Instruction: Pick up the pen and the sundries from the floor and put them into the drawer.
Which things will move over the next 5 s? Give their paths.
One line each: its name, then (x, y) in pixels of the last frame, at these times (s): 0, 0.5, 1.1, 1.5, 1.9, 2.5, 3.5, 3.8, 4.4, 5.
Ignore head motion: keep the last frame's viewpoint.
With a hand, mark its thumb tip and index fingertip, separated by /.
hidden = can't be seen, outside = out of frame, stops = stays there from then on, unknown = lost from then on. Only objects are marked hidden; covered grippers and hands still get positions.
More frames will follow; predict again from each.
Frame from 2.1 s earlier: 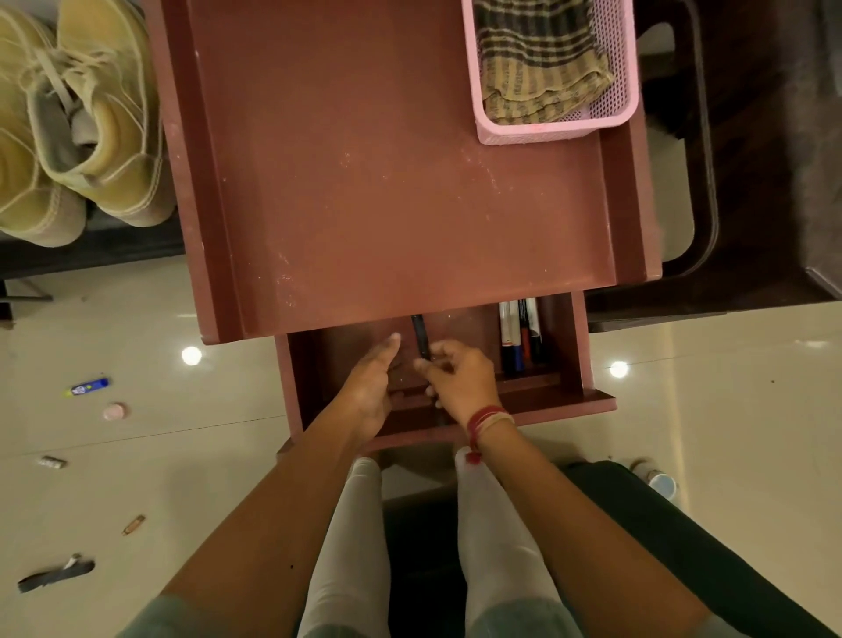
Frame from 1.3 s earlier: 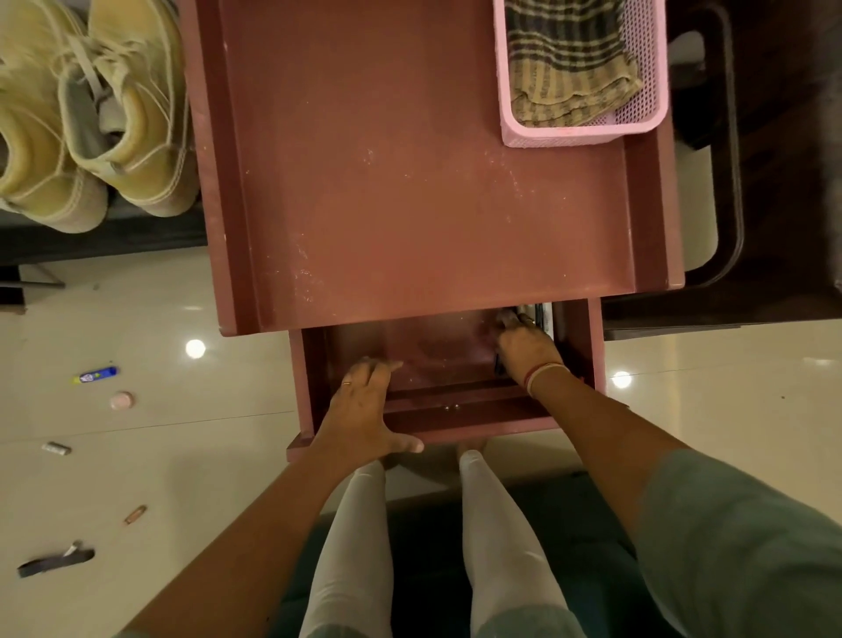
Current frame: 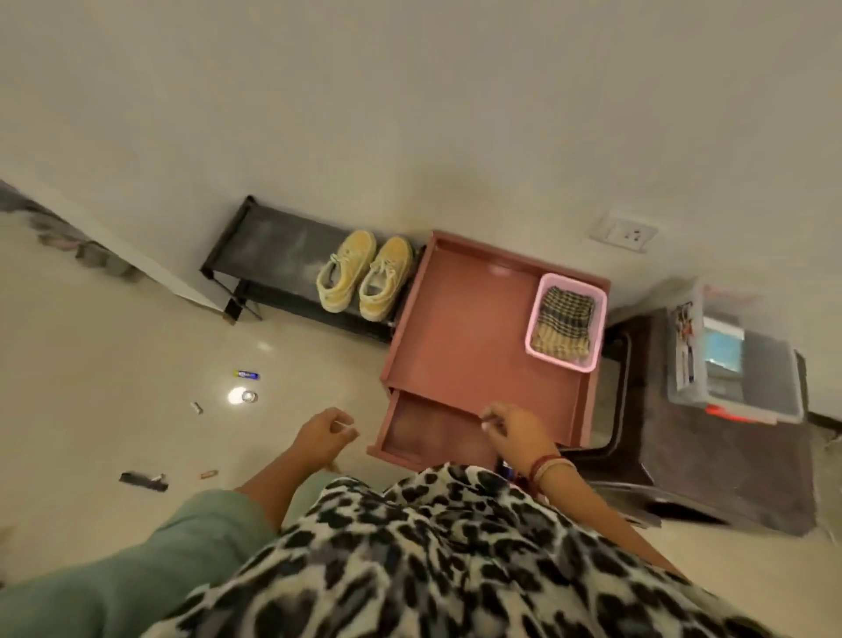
blue and yellow glue stick: (246, 375) (246, 375) (246, 375) (246, 375) (246, 375) (208, 395) (195, 478) (186, 486) (203, 503) (200, 513)
white battery: (197, 408) (197, 408) (197, 408) (197, 408) (197, 408) (197, 408) (175, 446) (192, 484) (209, 506) (195, 513)
copper battery: (209, 474) (209, 474) (209, 474) (209, 474) (209, 474) (209, 474) (209, 474) (209, 474) (192, 484) (190, 503)
left hand: (355, 430)/(351, 426) (156, 415)/(153, 421) (57, 468)/(67, 473) (153, 394)/(151, 395) (211, 408)/(215, 408) (200, 418)/(213, 416) (175, 487)/(187, 477) (169, 494)/(181, 483) (181, 513)/(192, 506) (183, 512)/(189, 515)
right hand: (487, 426)/(481, 422) (264, 358)/(260, 361) (99, 304)/(99, 310) (191, 328)/(192, 332) (240, 367)/(244, 361) (216, 399)/(215, 389) (177, 445)/(169, 443) (190, 483)/(189, 484) (189, 485)/(185, 484) (153, 480)/(155, 474)

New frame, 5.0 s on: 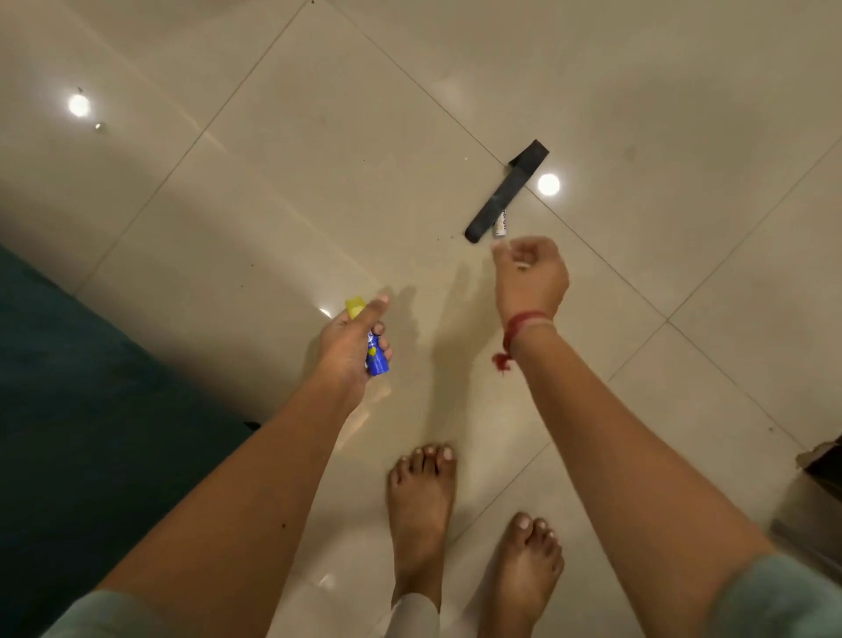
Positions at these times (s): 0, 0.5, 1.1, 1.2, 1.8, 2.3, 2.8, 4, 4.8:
blue and yellow glue stick: (370, 341) (377, 319) (397, 318) (400, 325) (485, 355) (525, 407) hidden hidden hidden
white battery: (369, 358) (365, 329) hidden hidden hidden hidden hidden hidden hidden
white battery: (500, 225) (500, 225) (500, 225) (531, 217) (477, 357) (495, 406) hidden hidden hidden
copper battery: (402, 332) (357, 339) hidden hidden hidden hidden hidden hidden hidden
black strap: (507, 191) (494, 200) (378, 317) (380, 324) (450, 343) (489, 387) hidden hidden hidden
small round pink container: (598, 462) (598, 462) (598, 462) (598, 462) (598, 462) (593, 464) hidden hidden outside
left hand: (389, 299)/(378, 313) (371, 257)/(381, 291) (406, 297)/(411, 286) (408, 303)/(418, 290) (502, 331)/(490, 323) (518, 395)/(526, 382) unknown
right hand: (496, 241)/(508, 245) (491, 194)/(490, 192) (521, 229)/(542, 207) (524, 225)/(534, 207) (495, 365)/(487, 352) (581, 459)/(597, 450) unknown

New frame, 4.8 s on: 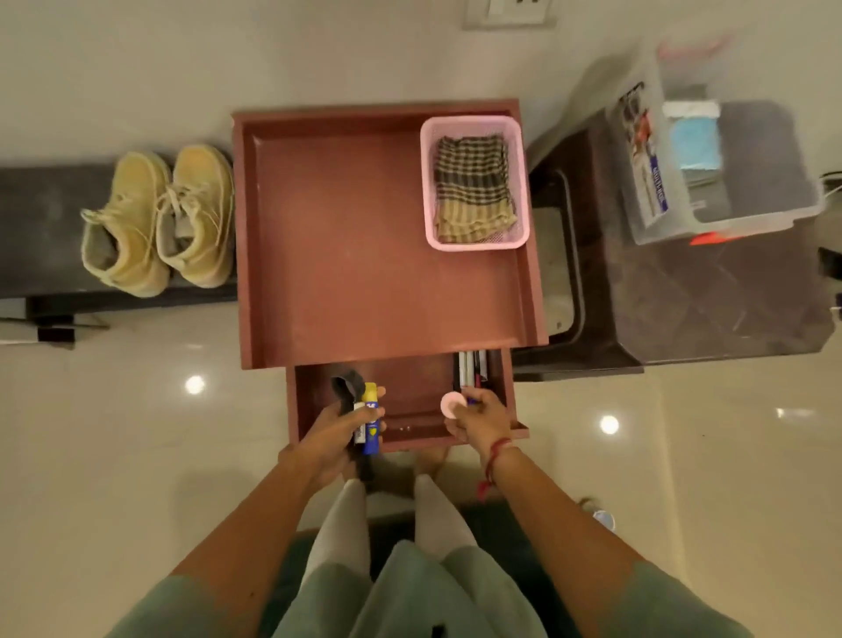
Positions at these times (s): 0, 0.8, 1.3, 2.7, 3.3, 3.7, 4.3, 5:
blue and yellow glue stick: (371, 418) (374, 395) (389, 383) (415, 369) stops
white battery: hidden hidden hidden hidden hidden hidden (345, 387) (417, 377)
white battery: (359, 424) (363, 396) (376, 390) (409, 369) (398, 370) stops
copper battery: hidden hidden (361, 408) (343, 406) (353, 409) (355, 406) (339, 400) (360, 397)
black strap: (354, 421) (352, 391) (362, 391) (343, 392) (354, 392) (360, 392) (368, 382) (361, 379)
small round pink container: (453, 405) (442, 365) stops
left hand: (380, 413)/(386, 396) (378, 386)/(381, 385) (382, 388)/(390, 381) (360, 379)/(366, 379) (369, 383)/(377, 376) (361, 389)/(373, 387) (343, 387)/(352, 375) (372, 386)/(378, 377)
right hand: (451, 410)/(457, 393) (443, 372)/(448, 357) (382, 400)/(385, 391) (410, 378)/(422, 377) (368, 410)/(372, 402) (362, 416)/(370, 409) (378, 392)/(386, 387) (414, 371)/(419, 373)

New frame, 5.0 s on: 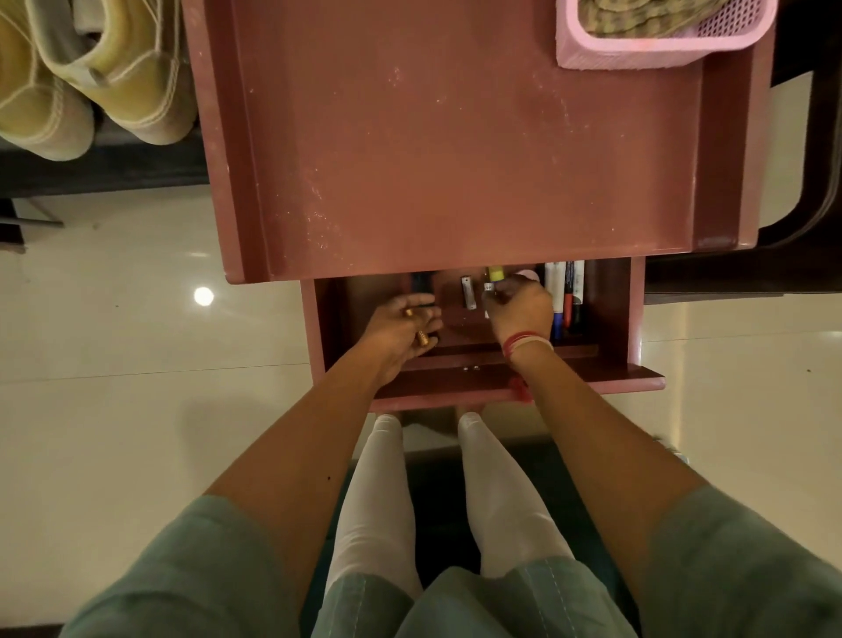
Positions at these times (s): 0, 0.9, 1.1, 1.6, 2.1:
copper battery: (417, 329) (460, 304) (458, 296) (454, 308) (454, 308)
left hand: (429, 312)/(436, 298) (426, 277)/(431, 288) (398, 284)/(419, 303) (349, 376)/(346, 386) (273, 387)/(350, 371)
right hand: (486, 291)/(491, 294) (455, 314)/(462, 316) (459, 304)/(470, 307) (581, 363)/(590, 370) (655, 357)/(574, 357)

